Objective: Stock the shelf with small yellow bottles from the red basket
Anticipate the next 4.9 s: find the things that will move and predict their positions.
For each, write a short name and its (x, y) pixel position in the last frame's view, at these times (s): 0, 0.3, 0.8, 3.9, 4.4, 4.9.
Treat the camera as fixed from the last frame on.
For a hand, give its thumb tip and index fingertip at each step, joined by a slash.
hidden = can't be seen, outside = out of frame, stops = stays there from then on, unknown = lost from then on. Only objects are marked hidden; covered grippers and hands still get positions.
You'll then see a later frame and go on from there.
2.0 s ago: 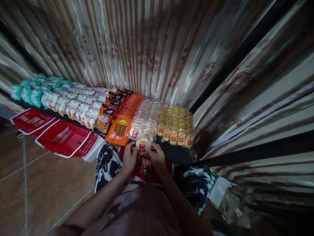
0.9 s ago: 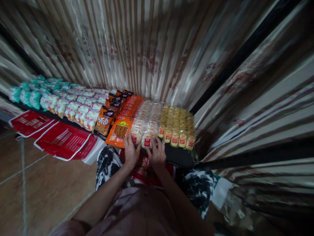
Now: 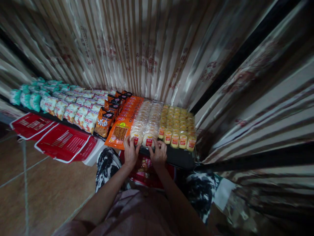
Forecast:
round white pastry in clear wrapper with red label: hidden hidden hidden (149, 169) (155, 166) (159, 165)
right hand: (150, 146)/(153, 138) (149, 145)/(153, 137) (149, 143)/(153, 136) (154, 169)/(150, 165) (160, 168)/(158, 165) (166, 168)/(168, 160)

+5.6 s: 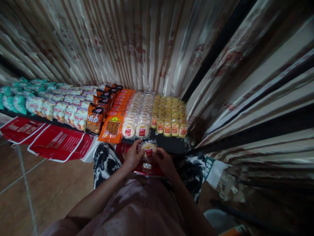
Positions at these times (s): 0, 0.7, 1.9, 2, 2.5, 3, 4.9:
round white pastry in clear wrapper with red label: (149, 150) (141, 140) (141, 134) stops
left hand: (143, 150)/(142, 141) (136, 142)/(132, 131) (138, 139)/(135, 128) (138, 139)/(136, 128) unknown
right hand: (152, 153)/(152, 150) (145, 142)/(145, 143) (144, 138)/(145, 136) (142, 138)/(142, 138) (143, 135)/(143, 135) (143, 136)/(142, 135) unknown

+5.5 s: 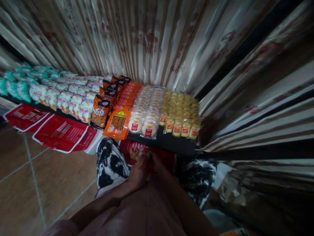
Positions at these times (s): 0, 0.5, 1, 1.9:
round white pastry in clear wrapper with red label: hidden (142, 155) (141, 158) (139, 140)
left hand: (144, 170)/(148, 157) (136, 169)/(143, 164) (135, 158)/(136, 155) (135, 149)/(135, 139)

